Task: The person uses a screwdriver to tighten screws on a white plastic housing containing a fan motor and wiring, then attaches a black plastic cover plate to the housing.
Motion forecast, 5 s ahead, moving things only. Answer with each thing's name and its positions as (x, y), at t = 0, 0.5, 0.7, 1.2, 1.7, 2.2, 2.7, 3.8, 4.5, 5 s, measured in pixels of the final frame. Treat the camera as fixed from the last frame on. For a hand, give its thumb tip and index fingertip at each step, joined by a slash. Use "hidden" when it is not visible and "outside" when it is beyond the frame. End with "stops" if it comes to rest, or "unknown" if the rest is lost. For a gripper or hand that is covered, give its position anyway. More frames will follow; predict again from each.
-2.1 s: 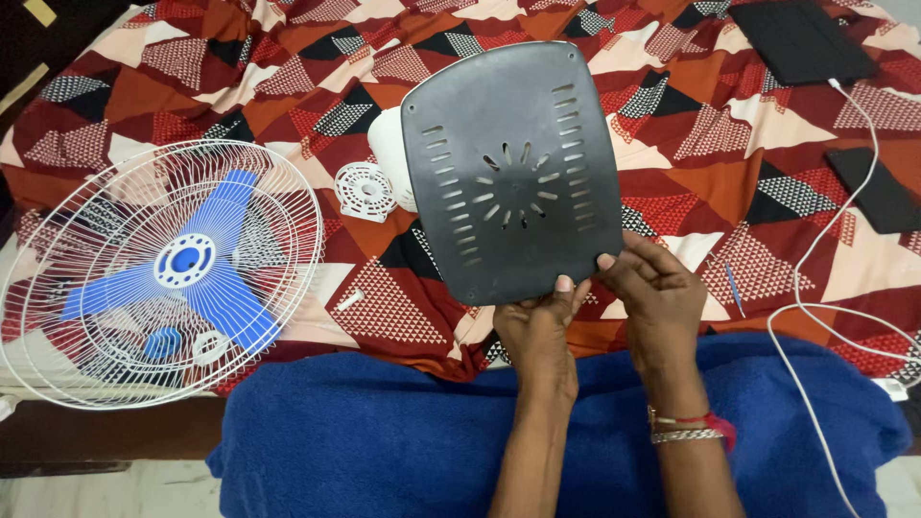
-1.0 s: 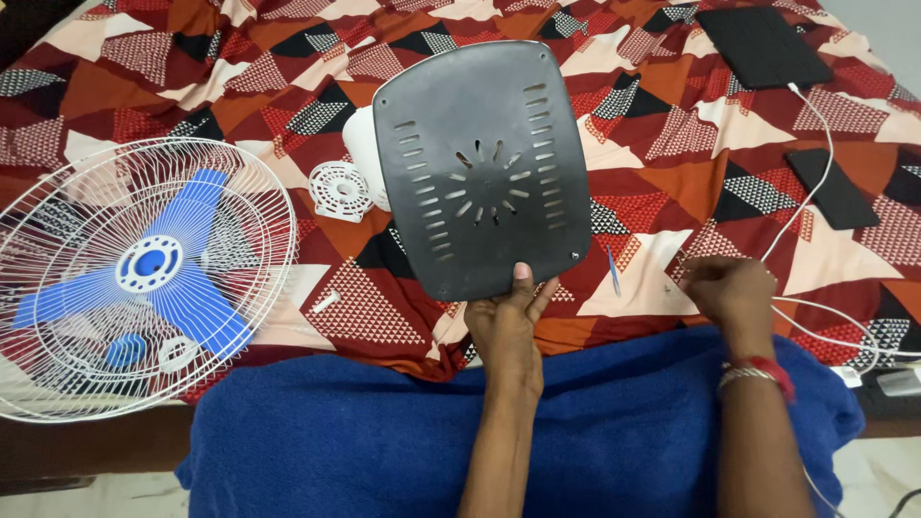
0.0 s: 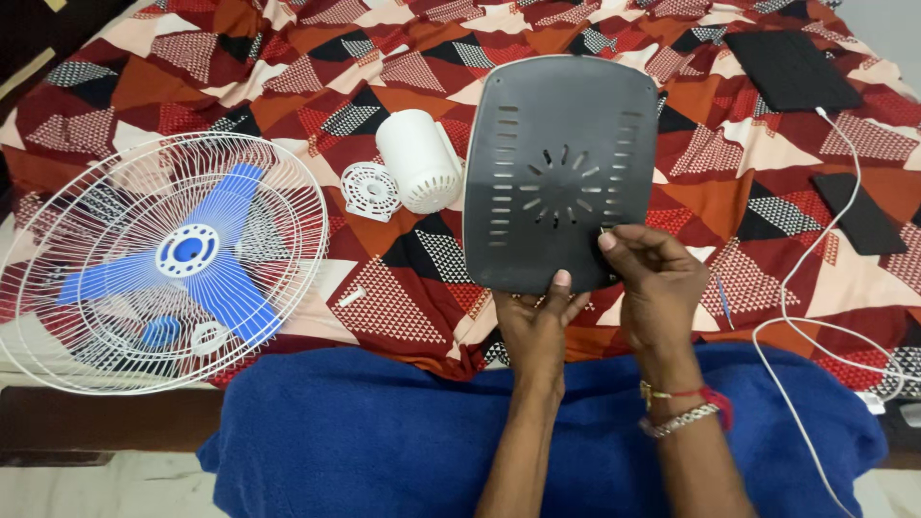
fan base housing with black vented cover plate: (560, 176) (556, 169) (555, 171) (525, 157) (533, 154) (539, 154) (531, 154) (521, 160) (522, 161) (534, 163)
small blue screwdriver: (634, 287) (634, 287) (634, 287) (634, 287) (634, 287) (634, 287) (634, 287) (633, 286) (644, 266) (559, 281)
small silver screw: (603, 229) (591, 232) (594, 232) (514, 271) (499, 276) (502, 271) (495, 272) (490, 275) (490, 277) (499, 279)
left hand: (564, 275)/(522, 252) (453, 250)/(476, 232) (473, 253)/(492, 244) (472, 257)/(489, 247) (476, 259)/(489, 248) (482, 260)/(493, 250) (475, 259)/(489, 247) (469, 259)/(488, 255) (468, 260)/(487, 253) (478, 261)/(493, 256)
right hand: (608, 239)/(620, 226) (595, 240)/(607, 229) (600, 239)/(613, 226) (522, 279)/(554, 261) (506, 280)/(554, 262) (500, 279)/(554, 265) (496, 285)/(546, 264) (630, 294)/(646, 291) (649, 273)/(659, 245) (546, 292)/(557, 264)

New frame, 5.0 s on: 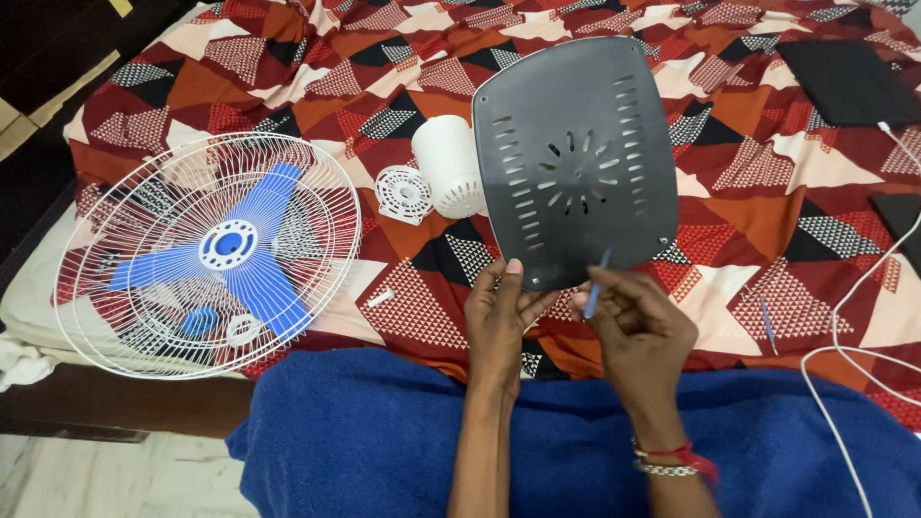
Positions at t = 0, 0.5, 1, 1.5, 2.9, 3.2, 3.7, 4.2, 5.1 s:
fan base housing with black vented cover plate: (574, 164) (574, 162) (578, 164) (581, 161) (584, 163) (584, 163) (591, 163) (592, 163) (600, 166)
small blue screwdriver: (596, 285) (562, 300) (586, 300) (578, 298) (568, 290) (563, 293) (572, 296) (567, 290) (577, 301)
small silver screw: (534, 281) (535, 280) (540, 282) (543, 280) (544, 281) (543, 281) (549, 280) stops
left hand: (513, 262)/(528, 257) (514, 261)/(529, 254) (519, 264)/(530, 260) (520, 262)/(530, 255) (523, 262)/(534, 258) (523, 261)/(535, 257) (529, 266)/(538, 260) (531, 265)/(541, 258) (538, 264)/(547, 255)
right hand: (582, 296)/(595, 267) (558, 301)/(566, 282) (584, 296)/(599, 276) (569, 299)/(567, 287) (570, 293)/(582, 272) (568, 296)/(575, 271) (560, 293)/(573, 281) (579, 287)/(580, 265) (566, 295)/(575, 287)

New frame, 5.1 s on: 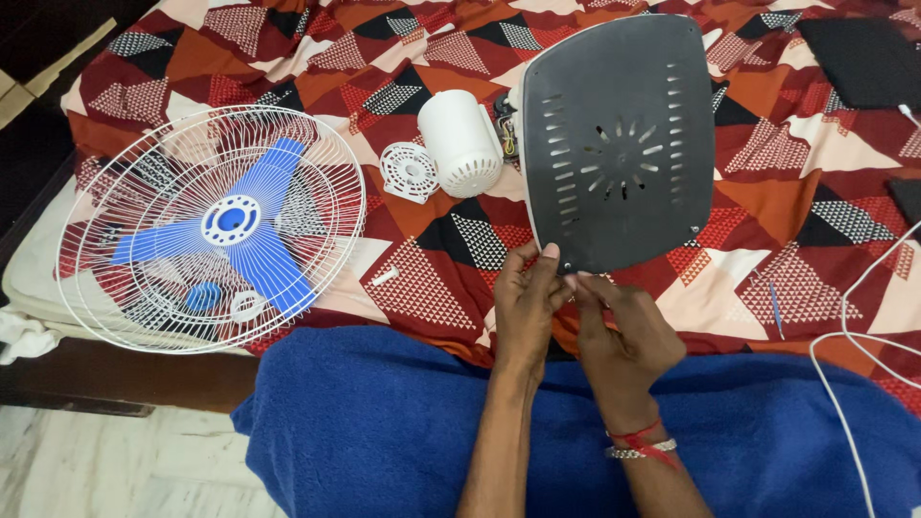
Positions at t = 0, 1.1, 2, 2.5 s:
right hand: (579, 281)/(589, 272) (596, 287)/(611, 272) (608, 325)/(586, 297) (617, 314)/(595, 279)

